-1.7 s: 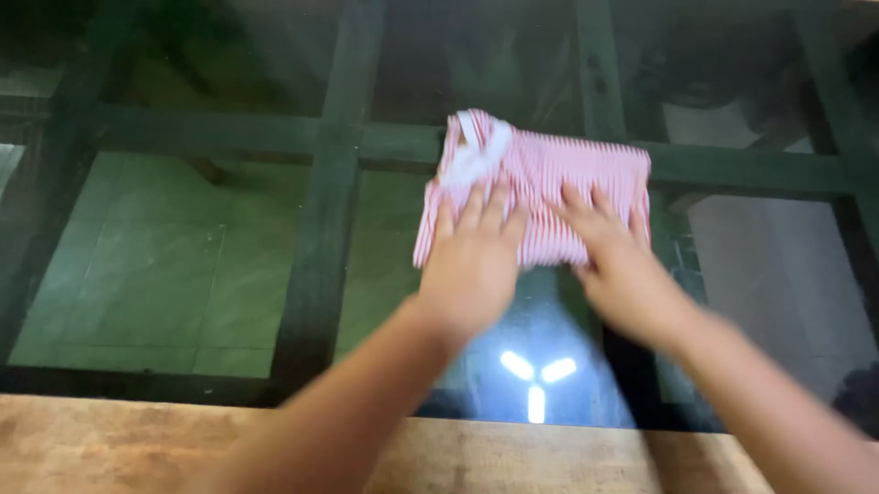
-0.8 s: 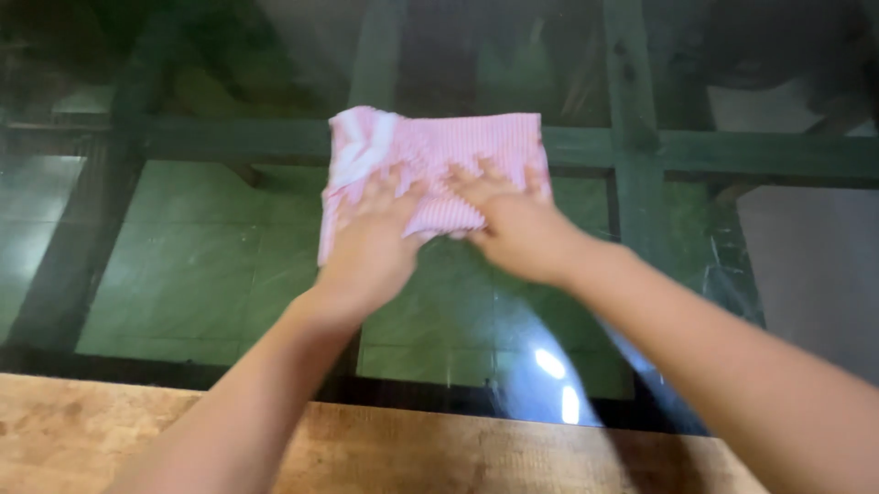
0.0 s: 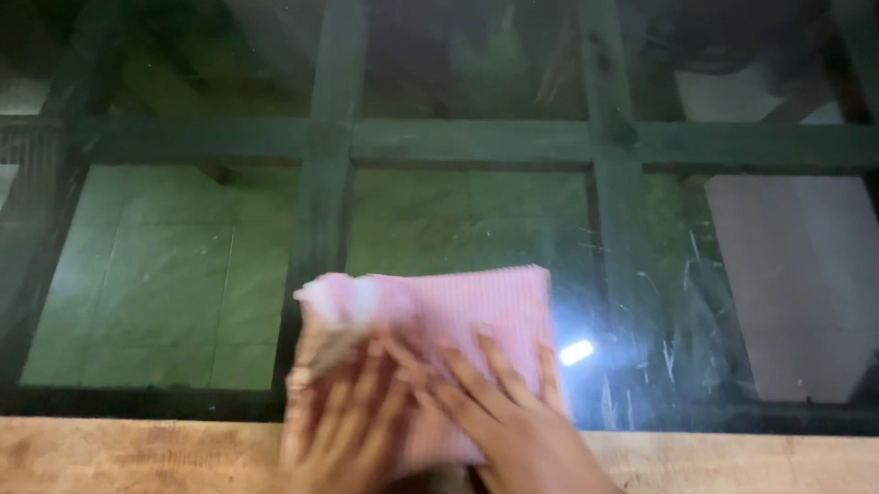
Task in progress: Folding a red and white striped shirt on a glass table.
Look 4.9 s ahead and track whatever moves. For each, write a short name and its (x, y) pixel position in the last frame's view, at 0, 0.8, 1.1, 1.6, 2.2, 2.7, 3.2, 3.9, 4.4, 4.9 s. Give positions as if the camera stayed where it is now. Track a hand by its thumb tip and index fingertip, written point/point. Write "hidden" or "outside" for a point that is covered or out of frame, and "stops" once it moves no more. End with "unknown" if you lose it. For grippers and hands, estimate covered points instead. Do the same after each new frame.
red and white striped shirt: (426, 368) (542, 305) (437, 346) (472, 202) (519, 294) (520, 207) (525, 349) (531, 312) (520, 277) (522, 275)
left hand: (404, 409)/(397, 368) (511, 380)/(522, 307) (405, 425)/(415, 349) (458, 274)/(455, 211) (490, 369)/(504, 297) (508, 285)/(506, 210) (506, 427)/(510, 348) (502, 400)/(518, 320) (491, 356)/(509, 282) (491, 342)/(503, 277)
right hand: (482, 460)/(437, 377) (586, 402)/(556, 320) (499, 427)/(445, 348) (524, 264)/(482, 209) (574, 380)/(526, 302) (564, 279)/(533, 220) (578, 441)/(535, 358) (576, 395)/(551, 323) (598, 349)/(537, 285) (588, 348)/(537, 281)

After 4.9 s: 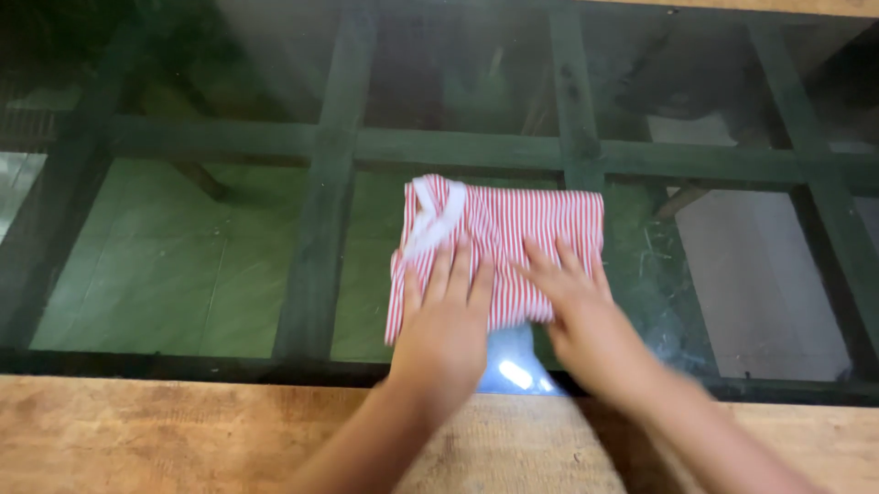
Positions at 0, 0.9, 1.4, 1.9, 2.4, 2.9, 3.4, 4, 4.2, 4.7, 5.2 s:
red and white striped shirt: (500, 257) (504, 213) (498, 355) (496, 206) (502, 356) (500, 224) (502, 369) (499, 203) (501, 305) (500, 272) (504, 274)
left hand: (471, 315)/(483, 258) (486, 277)/(492, 218) (482, 425)/(487, 352) (480, 272)/(488, 210) (483, 427)/(491, 350) (490, 291)/(493, 229) (485, 423)/(489, 361) (485, 271)/(491, 209) (475, 378)/(492, 313) (478, 339)/(493, 281) (482, 341)/(495, 280)
right hand: (557, 323)/(512, 261) (547, 275)/(516, 219) (546, 440)/(515, 364) (538, 264)/(502, 215) (549, 438)/(518, 359) (540, 289)/(511, 229) (545, 450)/(523, 371) (524, 266)/(509, 204) (539, 388)/(523, 313) (540, 344)/(519, 278) (543, 354)/(521, 280)

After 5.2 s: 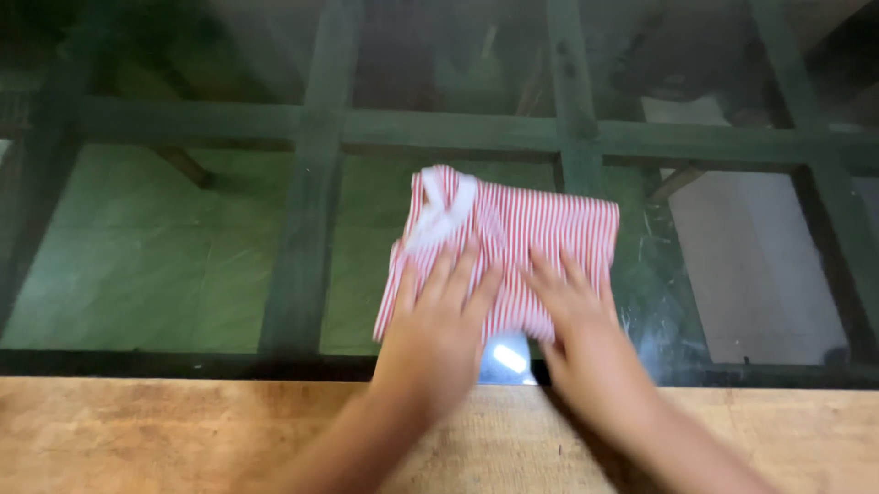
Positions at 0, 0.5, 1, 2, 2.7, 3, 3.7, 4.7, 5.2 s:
red and white striped shirt: (503, 261) (500, 265) (510, 265) (508, 243) (480, 178) (494, 299) (501, 178) (495, 195) (511, 350)
left hand: (481, 330)/(494, 267) (493, 342)/(499, 269) (498, 335)/(502, 266) (486, 303)/(498, 246) (475, 246)/(483, 183) (477, 366)/(479, 296) (502, 237)/(468, 172) (508, 263)/(477, 190) (500, 447)/(491, 370)
right hand: (544, 342)/(521, 267) (539, 338)/(519, 271) (550, 340)/(529, 267) (554, 319)/(530, 250) (513, 246)/(503, 188) (534, 384)/(521, 310) (544, 229)/(518, 173) (537, 257)/(510, 202) (563, 428)/(528, 361)

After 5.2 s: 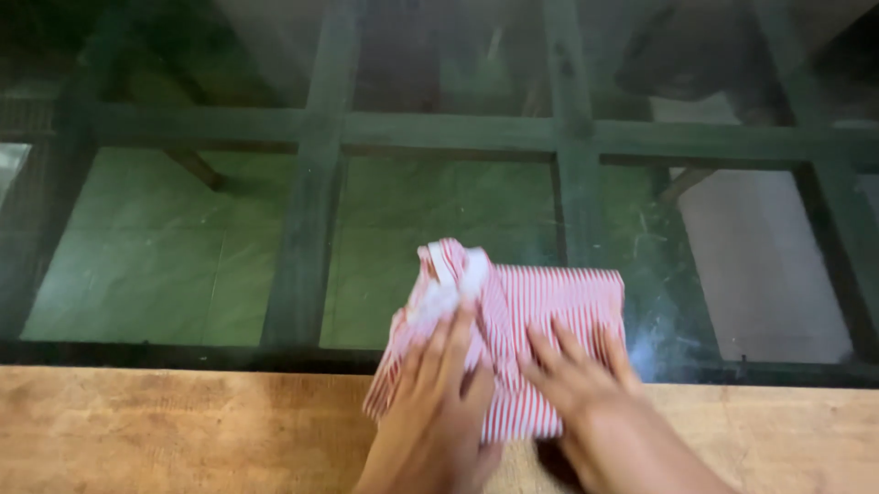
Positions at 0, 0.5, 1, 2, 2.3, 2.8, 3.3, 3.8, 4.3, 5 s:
red and white striped shirt: (508, 347) (492, 192) (505, 349) (506, 313) (500, 323) (507, 180) (512, 294) (442, 183) (569, 332) (449, 225)
left hand: (496, 443)/(487, 366) (509, 250)/(474, 168) (493, 410)/(483, 333) (490, 388)/(491, 314) (481, 377)/(482, 322) (490, 246)/(489, 183) (501, 380)/(497, 294) (435, 240)/(413, 192) (564, 413)/(547, 333) (424, 292)/(416, 234)
right hand: (561, 426)/(525, 358) (521, 247)/(500, 182) (525, 421)/(514, 339) (537, 395)/(515, 317) (534, 398)/(505, 323) (524, 240)/(519, 186) (554, 364)/(521, 298) (460, 236)/(449, 187) (614, 411)/(580, 341) (474, 288)/(457, 227)

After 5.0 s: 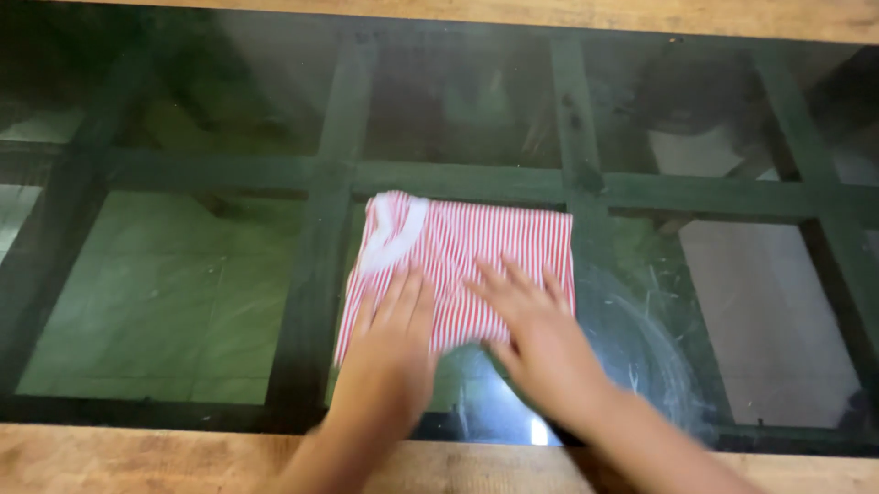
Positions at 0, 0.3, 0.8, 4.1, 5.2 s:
red and white striped shirt: (460, 276) (536, 402) (577, 238) (479, 270) (532, 260)
left hand: (433, 344)/(426, 284) (513, 477)/(508, 401) (538, 292)/(549, 245) (481, 318)/(521, 277) (496, 323)/(503, 268)
right hand: (485, 342)/(468, 280) (591, 481)/(557, 411) (614, 296)/(588, 246) outside (569, 321)/(544, 257)

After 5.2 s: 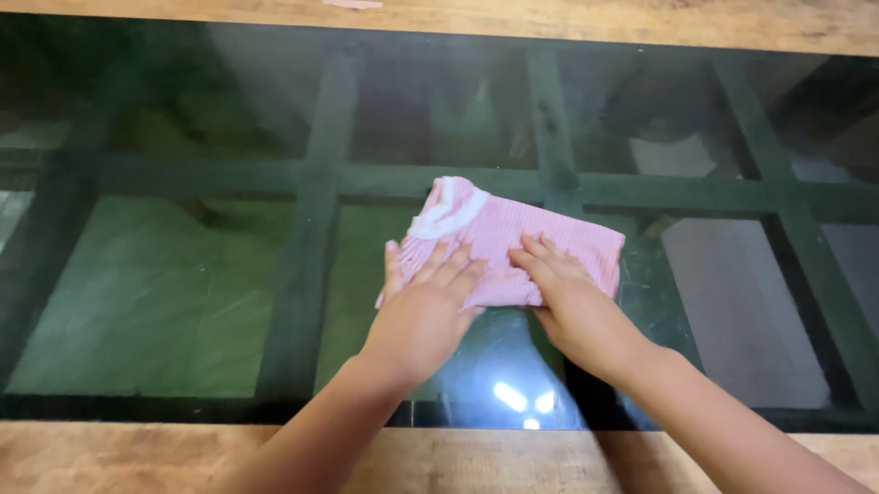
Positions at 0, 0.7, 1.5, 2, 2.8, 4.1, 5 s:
red and white striped shirt: (504, 252) (565, 332) (481, 389) (557, 255) (515, 341) (489, 254) (495, 347)
left hand: (473, 312)/(478, 261) (526, 387)/(547, 341) (445, 459)/(454, 403) (518, 314)/(531, 263) (476, 420)/(499, 354) (459, 314)/(476, 263) (457, 423)/(477, 361)
right hand: (540, 308)/(515, 250) (614, 414)/(576, 345) (539, 464)/(501, 400) (596, 314)/(569, 263) (567, 417)/(529, 351) (547, 312)/(505, 259) (559, 418)/(511, 357)

